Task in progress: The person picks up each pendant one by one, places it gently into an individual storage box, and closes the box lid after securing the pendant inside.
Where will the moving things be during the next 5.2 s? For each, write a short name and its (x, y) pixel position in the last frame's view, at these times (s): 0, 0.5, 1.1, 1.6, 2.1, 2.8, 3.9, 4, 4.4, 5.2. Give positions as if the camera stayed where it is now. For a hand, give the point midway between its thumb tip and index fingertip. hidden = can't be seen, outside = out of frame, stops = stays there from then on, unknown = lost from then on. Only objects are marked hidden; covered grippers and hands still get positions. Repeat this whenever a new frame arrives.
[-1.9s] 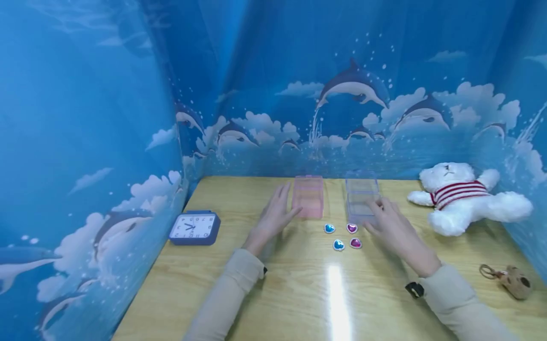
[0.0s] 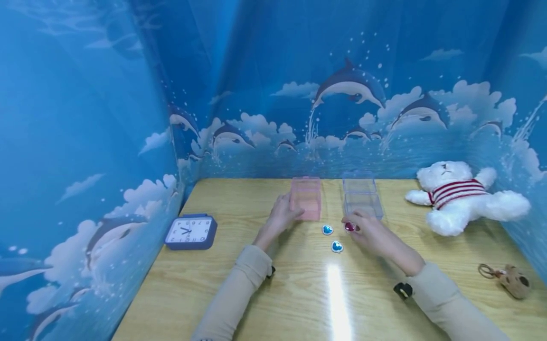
magenta heart pendant: (350, 226) (332, 207) (316, 198) (305, 197) (301, 200) (299, 203) (298, 208) stops
right hand: (345, 228) (329, 208) (310, 198) (299, 201) (298, 204) (298, 206) (333, 213) (338, 220) (351, 235) (347, 234)

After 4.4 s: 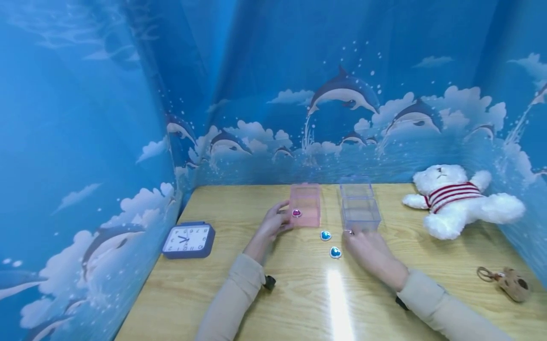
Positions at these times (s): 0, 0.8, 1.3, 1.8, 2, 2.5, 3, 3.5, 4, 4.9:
magenta heart pendant: (350, 232) (349, 229) (345, 230) (334, 221) (328, 215) (316, 205) (311, 204) (307, 207) (307, 211) (308, 212)
right hand: (349, 239) (345, 239) (341, 234) (330, 224) (322, 218) (313, 208) (307, 207) (301, 210) (303, 210) (340, 181)

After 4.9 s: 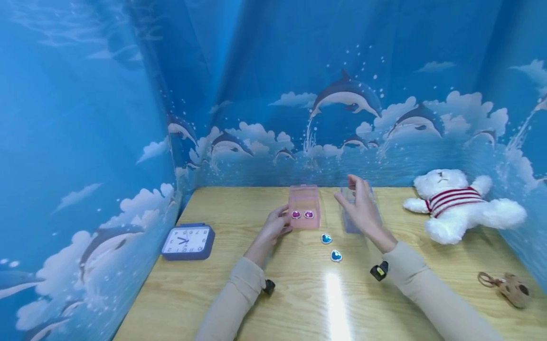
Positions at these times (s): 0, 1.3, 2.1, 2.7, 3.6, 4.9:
blue heart pendant: (327, 239) (327, 239) hidden hidden (336, 224) (351, 210)
left hand: (290, 212) (311, 214) (332, 238) (329, 238) (339, 225) (354, 213)
right hand: (342, 184) (372, 216) stops

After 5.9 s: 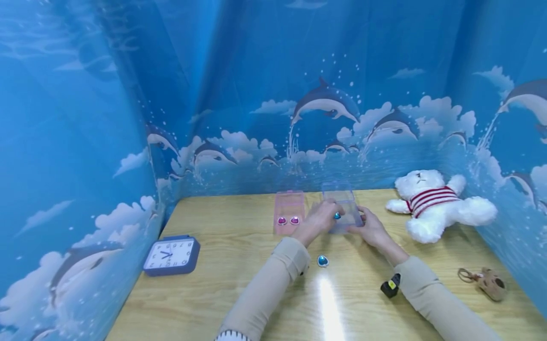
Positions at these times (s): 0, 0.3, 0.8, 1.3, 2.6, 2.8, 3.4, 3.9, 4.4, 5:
blue heart pendant: (322, 261) (322, 261) (322, 261) (322, 261) (322, 260) (323, 260) (324, 249) (327, 232) (334, 219) (340, 215)
left hand: (339, 218) (338, 217) (340, 211) (332, 226) (327, 264) (327, 263) (329, 253) (331, 235) (338, 221) (343, 216)

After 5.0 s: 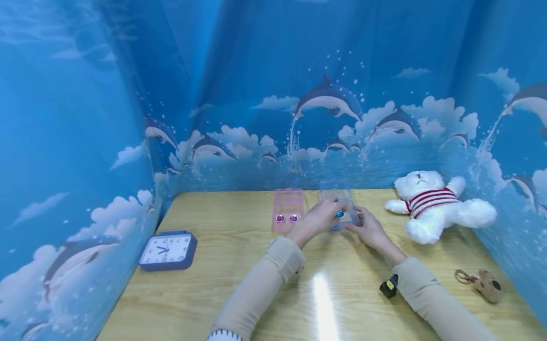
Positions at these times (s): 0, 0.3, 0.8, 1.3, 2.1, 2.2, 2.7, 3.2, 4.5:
left hand: (343, 215) (347, 216) (346, 215) (347, 217) (342, 207) (338, 202) (318, 184) (322, 186) (327, 193)
right hand: (350, 215) (349, 215) (349, 215) (349, 216) (350, 216) (350, 213) (356, 181) unknown

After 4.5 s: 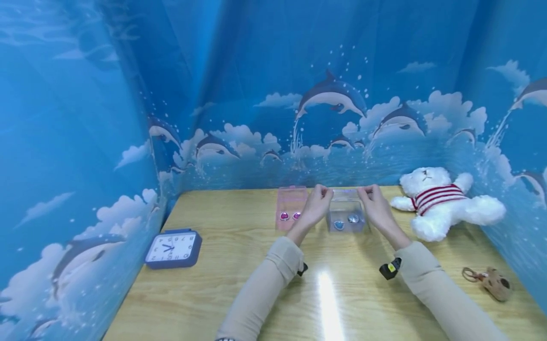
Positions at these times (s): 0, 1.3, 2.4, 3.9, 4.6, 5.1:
left hand: (331, 191) (339, 217) (310, 194) (278, 189) (278, 188) (280, 194)
right hand: (361, 189) (356, 211) (345, 194) (307, 185) (302, 184) (300, 193)

